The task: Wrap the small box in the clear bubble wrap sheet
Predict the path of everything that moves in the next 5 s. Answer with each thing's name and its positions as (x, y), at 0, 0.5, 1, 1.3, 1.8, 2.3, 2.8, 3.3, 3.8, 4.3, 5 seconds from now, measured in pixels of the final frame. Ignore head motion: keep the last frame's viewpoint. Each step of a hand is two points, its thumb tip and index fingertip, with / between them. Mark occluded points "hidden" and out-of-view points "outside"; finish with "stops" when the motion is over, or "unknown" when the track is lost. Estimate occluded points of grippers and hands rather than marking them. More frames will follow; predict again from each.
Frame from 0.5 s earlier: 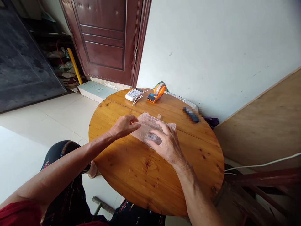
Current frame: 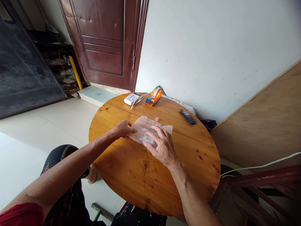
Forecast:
clear bubble wrap sheet: (147, 129) (153, 130) (158, 139) (160, 140) (157, 135) (156, 134) (154, 134) (149, 129) (148, 130) (148, 130) (152, 133)
left hand: (137, 131)/(133, 129) (146, 134)/(148, 134) (147, 138)/(148, 142) (149, 139)/(151, 137) (153, 143)/(151, 138) (153, 144)/(152, 137) (152, 144)/(152, 140) (153, 145)/(154, 136) (146, 139)/(147, 135) (153, 140)/(147, 139) (150, 143)/(153, 136)
right hand: (146, 142)/(145, 134) (145, 140)/(146, 132) (166, 131)/(164, 132) (172, 144)/(175, 142) (164, 139)/(170, 134) (159, 139)/(163, 144) (158, 137)/(160, 140) (154, 136)/(151, 138) (151, 144)/(148, 138) (151, 147)/(148, 136) (157, 134)/(154, 133)

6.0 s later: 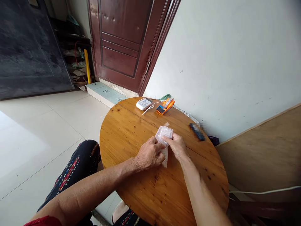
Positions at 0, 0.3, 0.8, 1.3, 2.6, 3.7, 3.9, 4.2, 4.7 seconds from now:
clear bubble wrap sheet: (163, 141) (166, 143) (165, 150) (163, 156) (161, 153) (161, 152) (162, 152) (160, 152) (158, 152)
left hand: (160, 155)/(165, 149) (161, 155)/(164, 147) (160, 154)/(160, 144) (159, 153)/(163, 146) (161, 151)/(161, 142) (161, 147)/(161, 140) (160, 145)/(159, 139) (159, 143)/(158, 137) (156, 141)/(157, 140)
right hand: (162, 136)/(164, 137) (165, 140)/(166, 140) (168, 150)/(168, 149) (169, 156)/(162, 151) (164, 146)/(161, 146) (167, 140)/(165, 142) (166, 143)/(164, 145) (165, 145)/(162, 145) (162, 149)/(159, 148)

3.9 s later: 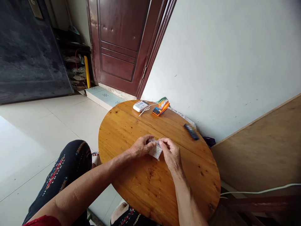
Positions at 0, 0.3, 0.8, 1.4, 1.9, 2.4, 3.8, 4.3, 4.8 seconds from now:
left hand: (155, 143)/(154, 138) (154, 141)/(153, 136) (151, 139)/(152, 138) (151, 137)/(152, 141) (151, 138)/(152, 140) (151, 140)/(152, 137) stops
right hand: (160, 141)/(158, 142) (159, 142)/(157, 143) (156, 146)/(153, 145) (153, 146)/(153, 144) (153, 146)/(153, 145) (154, 145)/(153, 143) (154, 147)/(154, 144) (158, 145)/(158, 140) (158, 141)/(155, 142)

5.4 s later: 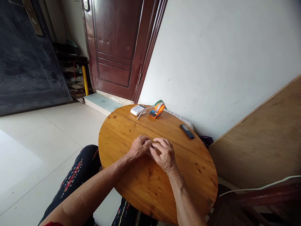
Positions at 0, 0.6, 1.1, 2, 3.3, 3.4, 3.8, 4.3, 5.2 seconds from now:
clear bubble wrap sheet: (150, 150) (151, 152) (150, 151) (150, 149) (153, 150) (152, 150) (152, 150) (154, 149) (157, 150)
left hand: (149, 141)/(151, 142) (148, 143)/(150, 141) (149, 143)/(151, 141) (148, 142)/(150, 141) (148, 143)/(150, 141) (149, 142)/(150, 141) (150, 140)/(151, 141) (154, 147)/(152, 138) (158, 151)/(156, 142)
right hand: (152, 147)/(151, 146) (156, 147)/(152, 146) (151, 149)/(151, 147) (151, 147)/(150, 148) (155, 145)/(152, 143) (154, 145)/(152, 142) (155, 142)/(153, 142) (160, 137)/(158, 137) (169, 127)/(167, 129)

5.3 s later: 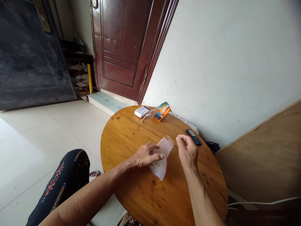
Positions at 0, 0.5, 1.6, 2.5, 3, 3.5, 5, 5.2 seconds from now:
clear bubble wrap sheet: (162, 158) (164, 153) (160, 154) (154, 156) (156, 165) (155, 164) (152, 157) (152, 157)
small box: hidden hidden (158, 157) (157, 159) (193, 163) (194, 167) stops
left hand: (163, 156)/(161, 148) (160, 150)/(157, 140) (153, 150)/(156, 142) (153, 170)/(152, 146) (161, 195)/(156, 158) (160, 192)/(156, 158) unknown
right hand: (176, 136)/(175, 136) (174, 150)/(174, 144) (166, 155)/(163, 154) (162, 165)/(160, 157) (188, 166)/(192, 159) (166, 166)/(164, 156) (160, 160)/(159, 154) (160, 160)/(160, 152)

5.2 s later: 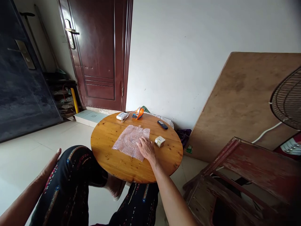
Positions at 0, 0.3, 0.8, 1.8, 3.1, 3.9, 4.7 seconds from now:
small box: (160, 141) (160, 141) (160, 141) (160, 141) (161, 139) (136, 140) (132, 138)
left hand: (64, 147)/(76, 150) (108, 140)/(109, 132) unknown
right hand: (139, 143)/(139, 139) (140, 142)/(141, 138) (140, 143)/(142, 138) (144, 142)/(143, 137) (158, 140)/(162, 135) (137, 144)/(137, 137) (136, 150)/(134, 143)

